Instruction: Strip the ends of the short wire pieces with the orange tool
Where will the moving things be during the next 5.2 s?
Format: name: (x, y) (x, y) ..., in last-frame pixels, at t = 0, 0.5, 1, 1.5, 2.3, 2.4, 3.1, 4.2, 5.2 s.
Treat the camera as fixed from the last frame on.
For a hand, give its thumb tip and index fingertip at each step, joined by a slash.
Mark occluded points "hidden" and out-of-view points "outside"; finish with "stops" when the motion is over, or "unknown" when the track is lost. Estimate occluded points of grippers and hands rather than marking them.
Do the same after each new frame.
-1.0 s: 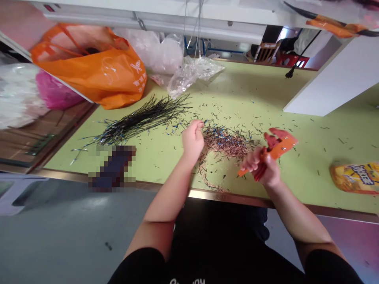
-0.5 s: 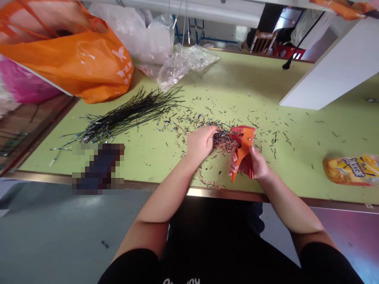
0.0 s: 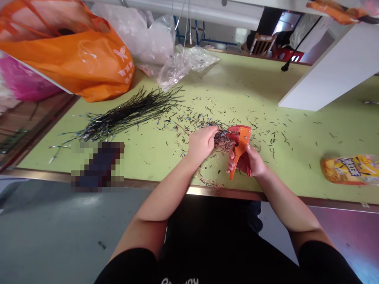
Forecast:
orange wire stripper: (240, 144) (240, 145) (241, 145) (266, 134) (247, 141) (248, 139) (249, 140) (240, 143) (265, 136)
bunch of short black wire pieces: (221, 131) (222, 132) (223, 133) (210, 124) (235, 141) (236, 142) (236, 141) (226, 134) (220, 130)
left hand: (214, 130)/(218, 131) (215, 132)/(220, 131) (213, 137)/(221, 134) (206, 123)/(208, 123) (230, 147)/(230, 149) (230, 148)/(231, 150) (232, 147)/(232, 150) (221, 136)/(222, 138) (216, 130)/(217, 132)
right hand: (247, 144)/(234, 158) (243, 145)/(233, 158) (238, 146)/(237, 161) (266, 137)/(251, 144) (246, 143)/(236, 141) (248, 142)/(237, 142) (247, 144)/(236, 143) (247, 139)/(233, 159) (266, 133)/(249, 143)

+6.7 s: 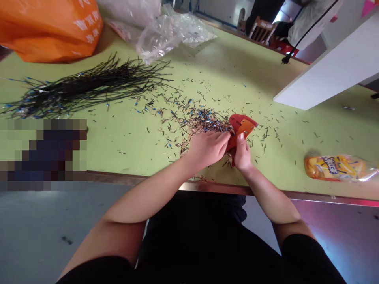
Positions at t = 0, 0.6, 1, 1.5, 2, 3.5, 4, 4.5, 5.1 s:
orange wire stripper: hidden (241, 133) (235, 138) (235, 138) (237, 135) (242, 130) (241, 128) (234, 137) (235, 137)
bunch of short black wire pieces: (229, 133) (218, 122) (219, 126) (220, 127) (217, 124) (229, 134) (229, 132) (218, 125) (218, 124)
left hand: (225, 138)/(223, 143) (213, 125)/(214, 129) (212, 129)/(213, 132) (214, 129)/(213, 133) (210, 124)/(211, 128) (223, 138)/(221, 144) (223, 137)/(222, 142) (211, 126)/(214, 130) (212, 125)/(214, 130)

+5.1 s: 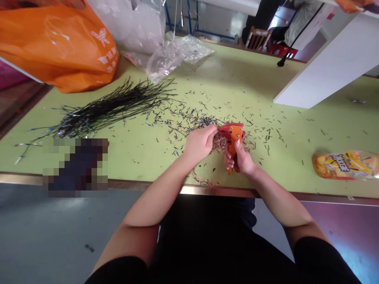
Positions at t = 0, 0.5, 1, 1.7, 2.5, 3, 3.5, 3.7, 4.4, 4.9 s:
bunch of short black wire pieces: (219, 129) (223, 134) (229, 137) (229, 138) (219, 132) (218, 132) (217, 133) (216, 130) (229, 137) (229, 137)
left hand: (213, 131)/(216, 136) (218, 136)/(219, 139) (224, 143)/(222, 148) (226, 143)/(223, 150) (213, 135)/(214, 138) (214, 136)/(214, 135) (213, 137)/(213, 138) (209, 130)/(209, 132) (224, 140)/(223, 143) (225, 141)/(224, 144)
right hand: (238, 139)/(231, 157) (243, 137)/(227, 143) unknown

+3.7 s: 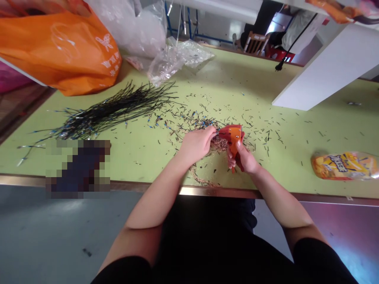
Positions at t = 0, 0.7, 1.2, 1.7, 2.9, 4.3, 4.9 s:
bunch of short black wire pieces: (217, 132) (229, 138) (229, 139) (221, 131) (217, 130) (230, 139) (221, 130)
left hand: (210, 132)/(210, 133) (224, 141)/(223, 144) (225, 142)/(224, 145) (217, 132)/(218, 134) (215, 133)/(216, 135) (226, 142)/(225, 145) (217, 133)/(219, 134)
right hand: (240, 138)/(235, 155) (240, 136)/(224, 138) (242, 134)/(230, 152) (246, 131)/(229, 152) (235, 141)/(230, 159) (241, 134)/(228, 145) (249, 129)/(232, 148)

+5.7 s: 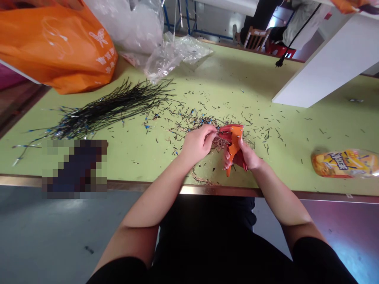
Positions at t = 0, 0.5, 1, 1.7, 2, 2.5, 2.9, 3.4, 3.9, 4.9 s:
orange wire stripper: (234, 142) (232, 142) (234, 142) (232, 142) (233, 140) (241, 134) (237, 135) (237, 134) (235, 134) (236, 140)
bunch of short black wire pieces: (219, 132) (217, 131) (217, 131) (217, 131) (216, 130) (220, 132) (227, 136) (228, 139) (228, 140) (221, 131)
left hand: (213, 133)/(215, 132) (213, 133)/(215, 133) (212, 131)/(213, 133) (212, 132)/(214, 134) (212, 131)/(214, 133) (216, 134)/(217, 135) (223, 139)/(223, 140) (224, 142)/(224, 144) (224, 142)/(225, 144) (215, 134)/(219, 133)
right hand: (240, 136)/(228, 158) (232, 140)/(229, 159) (239, 136)/(229, 158) (232, 139)/(230, 159) (233, 139)/(228, 156) (242, 135)/(228, 144) (238, 137)/(222, 137) (236, 135)/(226, 138) (236, 134)/(229, 152) (243, 134)/(231, 155)

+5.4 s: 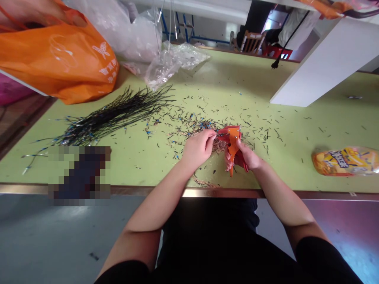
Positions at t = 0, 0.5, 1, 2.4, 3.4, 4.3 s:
bunch of short black wire pieces: (218, 135) (219, 135) (218, 135) (225, 139) (226, 141) (218, 132)
left hand: (213, 137)/(214, 136) (214, 137)/(215, 136) (213, 137)/(215, 136) (221, 142)/(222, 142) (223, 144)/(223, 148) (213, 134)/(215, 135)
right hand: (237, 137)/(229, 158) (237, 137)/(228, 157) (232, 139)/(230, 159) (239, 139)/(222, 142) (235, 136)/(223, 146) (239, 134)/(226, 156)

